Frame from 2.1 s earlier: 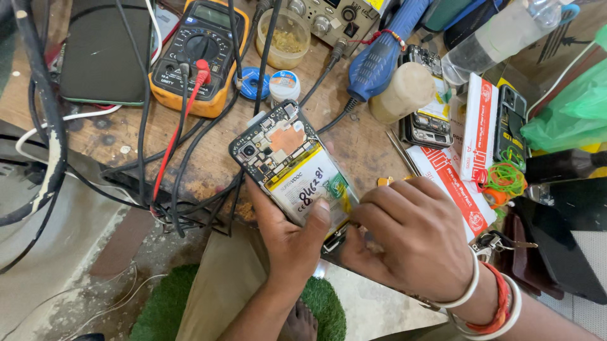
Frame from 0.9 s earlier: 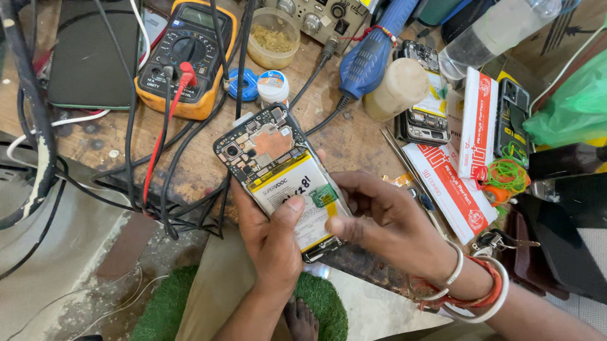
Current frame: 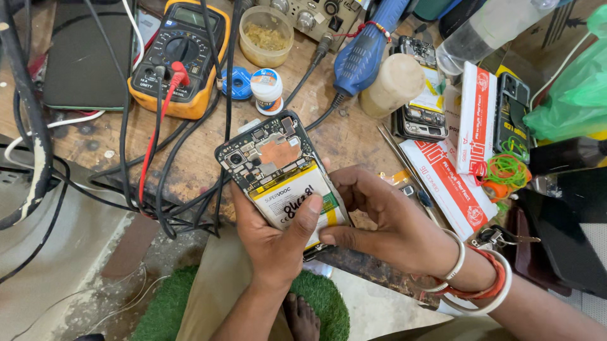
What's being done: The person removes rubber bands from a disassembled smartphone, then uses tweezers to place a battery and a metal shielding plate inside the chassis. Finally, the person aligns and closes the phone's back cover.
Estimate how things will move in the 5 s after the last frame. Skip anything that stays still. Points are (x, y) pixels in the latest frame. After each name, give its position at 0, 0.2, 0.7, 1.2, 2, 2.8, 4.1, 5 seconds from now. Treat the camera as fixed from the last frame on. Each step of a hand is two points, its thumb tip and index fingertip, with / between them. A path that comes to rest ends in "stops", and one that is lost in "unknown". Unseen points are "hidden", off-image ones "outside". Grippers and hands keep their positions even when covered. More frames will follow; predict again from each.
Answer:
opened smartphone with exposed battery: (284, 184) (288, 181) (288, 182) (315, 180) (323, 182) (317, 184) (327, 223) (290, 228)
grey phone back frame: (513, 116) (513, 116) (513, 116) (513, 116) (524, 110) (561, 82) (349, 162) (343, 165)
green rubber band: hidden hidden hidden hidden hidden (544, 126) (402, 207) (390, 202)
left hand: (317, 198)/(272, 157) (318, 199)/(276, 155) (317, 193)/(273, 151) (308, 182)/(300, 133) (308, 180)/(308, 130) (275, 184)/(296, 136) (327, 236)/(283, 153) (237, 209)/(287, 154)
right hand: (327, 244)/(321, 194) (335, 222)/(327, 193) (333, 244)/(324, 179) outside (502, 138)/(513, 141) (573, 114)/(568, 124) (386, 213)/(394, 202) (366, 216)/(379, 170)

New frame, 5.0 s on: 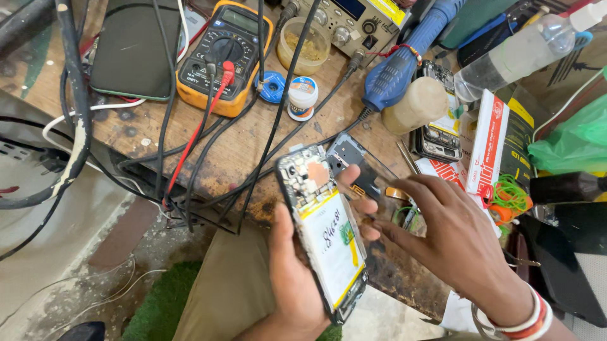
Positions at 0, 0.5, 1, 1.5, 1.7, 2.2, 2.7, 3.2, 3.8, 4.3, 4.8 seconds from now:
opened smartphone with exposed battery: (322, 232) (314, 215) (350, 203) (351, 217) (365, 221) (368, 219) (366, 220) (362, 222) (366, 225) (364, 220) (375, 238)
grey phone back frame: (370, 178) (377, 180) (351, 197) (353, 212) (367, 219) (368, 217) (366, 217) (363, 220) (368, 223) (373, 223) (389, 243)
green rubber band: (410, 218) (405, 242) (401, 268) (396, 294) stops
left hand: (277, 208)/(322, 162) (279, 200)/(313, 160) (307, 207)/(336, 182) (344, 217)/(343, 181) (351, 217)/(350, 182) (356, 213)/(355, 184) (352, 216)/(351, 182) (350, 217)/(354, 190) (353, 220)/(356, 184) (351, 221)/(355, 185) (363, 234)/(369, 198)
right hand: (384, 229)/(400, 186) (383, 219)/(420, 148) (355, 251)/(407, 168) (376, 229)/(401, 173) (398, 211)/(402, 184) (402, 212)/(406, 186) (399, 210)/(403, 186) (394, 216)/(380, 192) (391, 229)/(349, 203) (421, 229)/(436, 159) (400, 231)/(428, 162)

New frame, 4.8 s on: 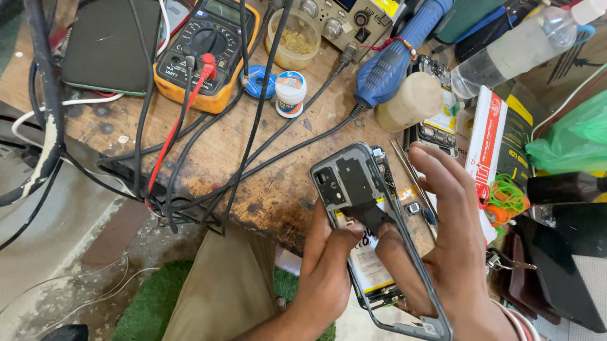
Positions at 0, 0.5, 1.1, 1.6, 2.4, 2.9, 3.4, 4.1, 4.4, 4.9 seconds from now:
opened smartphone with exposed battery: (365, 237) (372, 228) (387, 241) (389, 244) (340, 206) (342, 209) (346, 211) (322, 198) (315, 193) (317, 193)
grey phone back frame: (379, 242) (309, 261) (327, 265) (330, 266) (277, 242) (279, 241) (283, 243) (331, 189) (314, 187) (316, 188)
left hand: (353, 233)/(360, 196) (356, 234)/(368, 229) (379, 244)/(377, 247) (386, 258)/(382, 260) (332, 211)/(333, 212) (331, 212)/(332, 207) (334, 212)/(338, 207) (300, 221)/(304, 161) (252, 209)/(293, 153) (254, 212)/(294, 151)
right hand: (390, 231)/(419, 160) (394, 207)/(420, 144) (383, 221)/(395, 156) (383, 222)/(395, 154) (404, 247)/(413, 225) (411, 290)/(412, 275) (434, 270)/(437, 232) (402, 267)/(408, 223) (376, 254)/(400, 192) (334, 272)/(408, 175)

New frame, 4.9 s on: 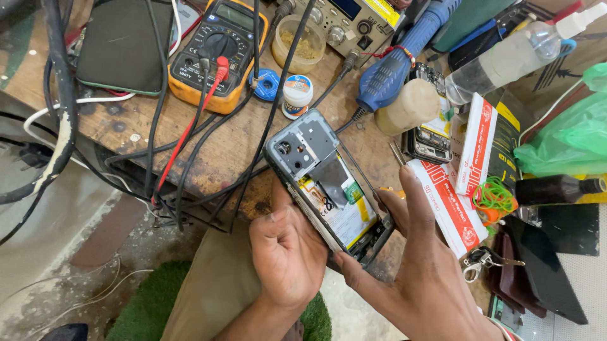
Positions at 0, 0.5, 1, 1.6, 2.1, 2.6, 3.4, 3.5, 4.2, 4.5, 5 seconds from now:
opened smartphone with exposed battery: (330, 191) (326, 191) (349, 211) (403, 206) (424, 215) (326, 166) (400, 198) (415, 216) (429, 222) (421, 232) (415, 243)
grey phone back frame: (329, 188) (325, 189) (348, 209) (403, 209) (425, 217) (325, 164) (398, 197) (414, 217) (429, 224) (421, 235) (414, 246)
left hand: (272, 209)/(306, 152) (279, 195)/(306, 159) (307, 194)/(336, 173) (378, 229)/(385, 193) (402, 241)/(391, 208) (236, 155)/(268, 136) (281, 174)/(330, 150) (338, 189)/(372, 166) (404, 226)/(404, 203) (456, 252)/(432, 216) (459, 253)/(436, 223)
right hand: (345, 269)/(416, 175) (335, 277)/(410, 180) (416, 195)/(411, 166) (457, 199)/(427, 183) (462, 211)/(429, 194) (393, 221)/(375, 213) (485, 175)/(465, 155) (492, 176)/(476, 152) (454, 241)/(456, 205) (457, 249)/(451, 218) (456, 252)/(451, 229)

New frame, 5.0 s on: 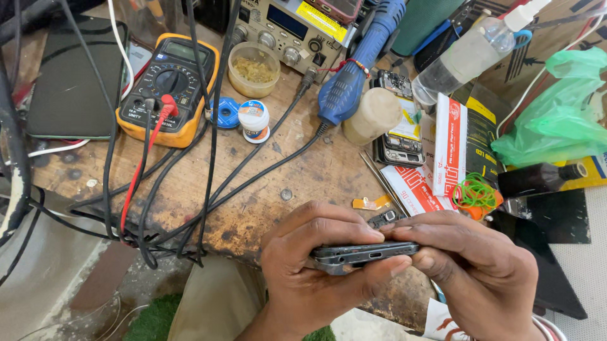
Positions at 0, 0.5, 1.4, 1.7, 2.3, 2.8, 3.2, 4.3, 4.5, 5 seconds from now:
opened smartphone with exposed battery: (365, 254) (377, 244) (384, 253) (364, 252) (307, 250) (291, 237) (289, 243) (296, 233) (306, 230) (314, 232)
grey phone back frame: (365, 257) (378, 248) (385, 256) (365, 258) (309, 260) (291, 240) (289, 245) (296, 235) (306, 232) (314, 233)
left hand: (400, 261)/(371, 235) (358, 273)/(350, 228) (371, 283)/(362, 240) (326, 290)/(327, 241) (260, 279)/(286, 240) (298, 247)/(291, 226) (283, 249)/(286, 231) (303, 238)/(297, 223) (314, 235)/(304, 222) (322, 234)/(314, 223)
right hand: (413, 257)/(407, 233) (419, 252)/(407, 222) (392, 267)/(395, 231) (416, 255)/(393, 224) (368, 244)/(353, 221) (332, 246)/(328, 223) (329, 248)/(324, 226) (336, 241)/(327, 217) (352, 233)/(337, 212) (346, 235)/(344, 215)

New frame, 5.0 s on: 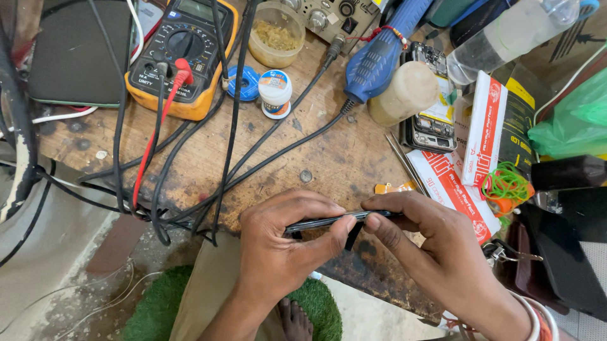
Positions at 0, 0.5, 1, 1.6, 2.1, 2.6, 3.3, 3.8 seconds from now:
opened smartphone with exposed battery: (337, 221) (335, 224) (352, 222) (349, 227) (351, 227) (349, 227) (347, 229) (383, 236)
grey phone back frame: (337, 223) (335, 226) (352, 224) (349, 229) (350, 229) (349, 230) (347, 232) (382, 261)
left hand: (347, 225)/(339, 213) (329, 234)/(333, 209) (331, 232)/(334, 211) (350, 235)/(345, 217) (351, 236)/(346, 220) (351, 237)/(345, 222) (350, 239)/(346, 223) (361, 275)/(350, 259)
right hand: (372, 226)/(370, 204) (361, 228)/(365, 208) (416, 218)/(396, 204) (409, 225)/(397, 207) (400, 229)/(396, 209) (407, 229)/(394, 208) (398, 232)/(389, 212) (448, 259)/(449, 226)

